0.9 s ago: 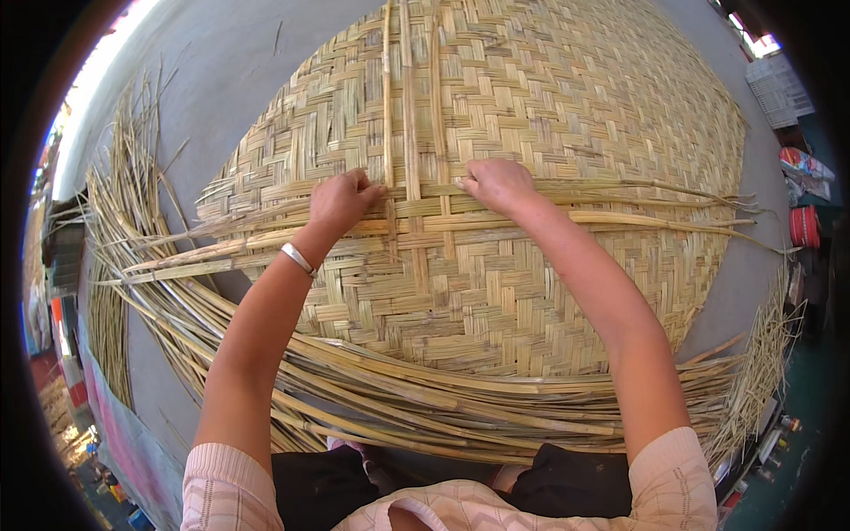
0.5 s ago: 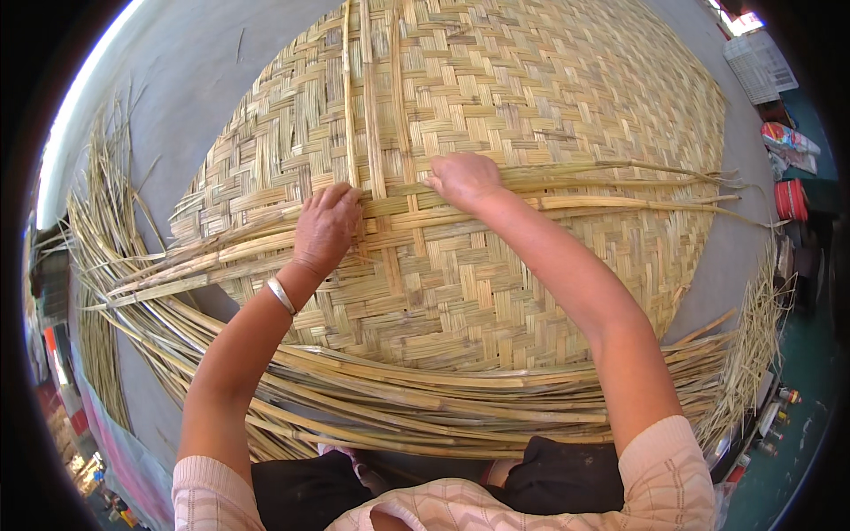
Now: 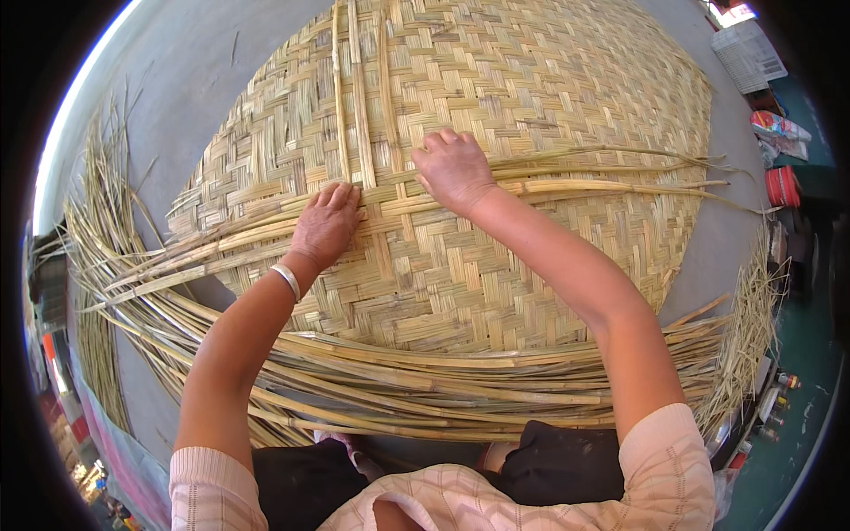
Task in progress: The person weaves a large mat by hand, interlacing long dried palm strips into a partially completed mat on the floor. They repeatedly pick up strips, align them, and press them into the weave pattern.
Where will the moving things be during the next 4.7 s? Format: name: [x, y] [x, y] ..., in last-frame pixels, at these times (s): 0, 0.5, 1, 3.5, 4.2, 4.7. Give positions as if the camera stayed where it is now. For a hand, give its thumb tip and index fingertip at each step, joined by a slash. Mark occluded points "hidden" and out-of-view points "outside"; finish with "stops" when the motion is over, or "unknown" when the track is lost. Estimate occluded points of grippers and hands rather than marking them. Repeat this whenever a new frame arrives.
long golden palm strip: hidden [440, 354] [448, 348] [149, 237] outside [304, 304]
left hand: [360, 214]/[357, 188] [336, 273]/[338, 258] [361, 348]/[359, 332] unknown
right hand: [431, 168]/[428, 164] [525, 360]/[529, 347] [532, 354]/[538, 347] [739, 232]/[745, 226] [575, 215]/[580, 208] [593, 244]/[594, 241]

